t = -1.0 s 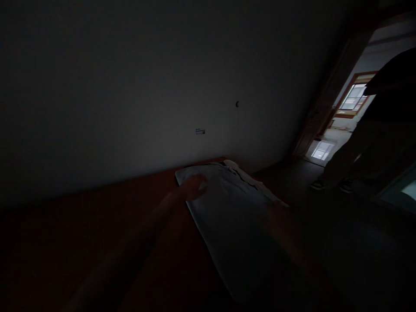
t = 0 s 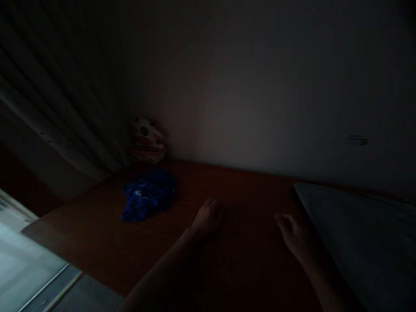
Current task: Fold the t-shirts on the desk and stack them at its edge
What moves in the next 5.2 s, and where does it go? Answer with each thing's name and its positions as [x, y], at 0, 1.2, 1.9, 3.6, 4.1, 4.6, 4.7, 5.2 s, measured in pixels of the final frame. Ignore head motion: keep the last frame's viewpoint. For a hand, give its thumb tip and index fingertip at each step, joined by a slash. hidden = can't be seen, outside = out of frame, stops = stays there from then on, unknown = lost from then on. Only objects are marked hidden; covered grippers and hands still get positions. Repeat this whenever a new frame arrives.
blue Yantai marathon t-shirt: [148, 195] [248, 215] [229, 210] [237, 271] [234, 291] [220, 225] [217, 225] [229, 221]
left hand: [220, 210]/[222, 208] [231, 232]/[234, 218] [192, 187]/[190, 187] [226, 292]/[236, 255] [144, 262]/[158, 230] unknown
right hand: [276, 215]/[277, 221] [263, 229]/[259, 218] unknown

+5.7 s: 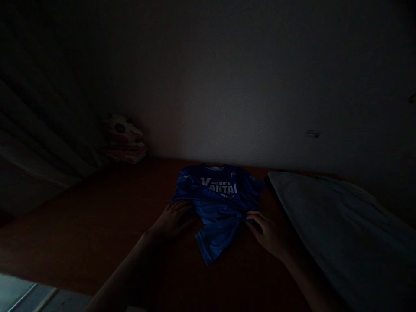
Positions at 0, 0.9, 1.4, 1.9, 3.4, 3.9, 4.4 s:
blue Yantai marathon t-shirt: [216, 208] [216, 196] [214, 191] [217, 201] [205, 228] [203, 224] [199, 227]
left hand: [192, 223]/[194, 208] [217, 240]/[221, 207] [197, 199]/[196, 204] [175, 209]/[186, 203] [159, 181]/[156, 182] [175, 186]/[182, 175] [173, 189]/[176, 191]
right hand: [247, 222]/[244, 221] [232, 212]/[226, 214] [259, 199]/[254, 199] [265, 196]/[260, 194] [255, 195]/[259, 194] [235, 191]/[235, 188] [191, 184]/[196, 193]

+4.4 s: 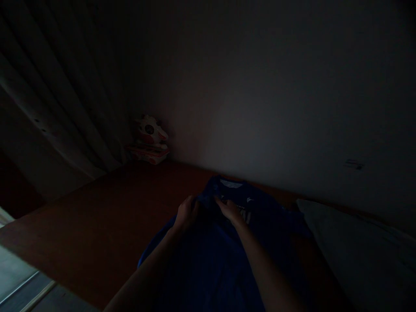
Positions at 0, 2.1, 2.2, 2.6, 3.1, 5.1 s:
blue Yantai marathon t-shirt: [221, 251] [227, 250] [227, 251] [226, 246] [225, 245] [245, 250]
left hand: [196, 201]/[198, 204] [224, 211]/[222, 201] [225, 210]/[222, 201] [224, 209]/[223, 199] [250, 213]/[254, 210] unknown

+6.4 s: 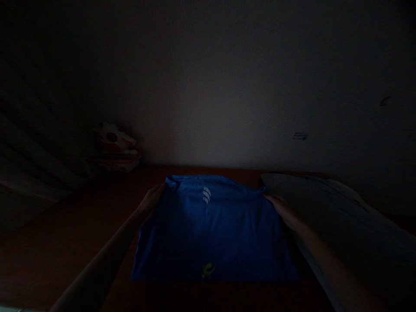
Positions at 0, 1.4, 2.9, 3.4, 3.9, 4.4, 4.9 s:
blue Yantai marathon t-shirt: [214, 230] [213, 230] [219, 251] [237, 248] [353, 234] [342, 244] [361, 254]
left hand: [168, 185]/[170, 193] [173, 231]/[168, 212] unknown
right hand: [262, 197]/[259, 203] [247, 248]/[251, 228] [255, 226]/[260, 214] [288, 239]/[280, 227] outside [385, 260]/[397, 253] [356, 244]/[360, 233]

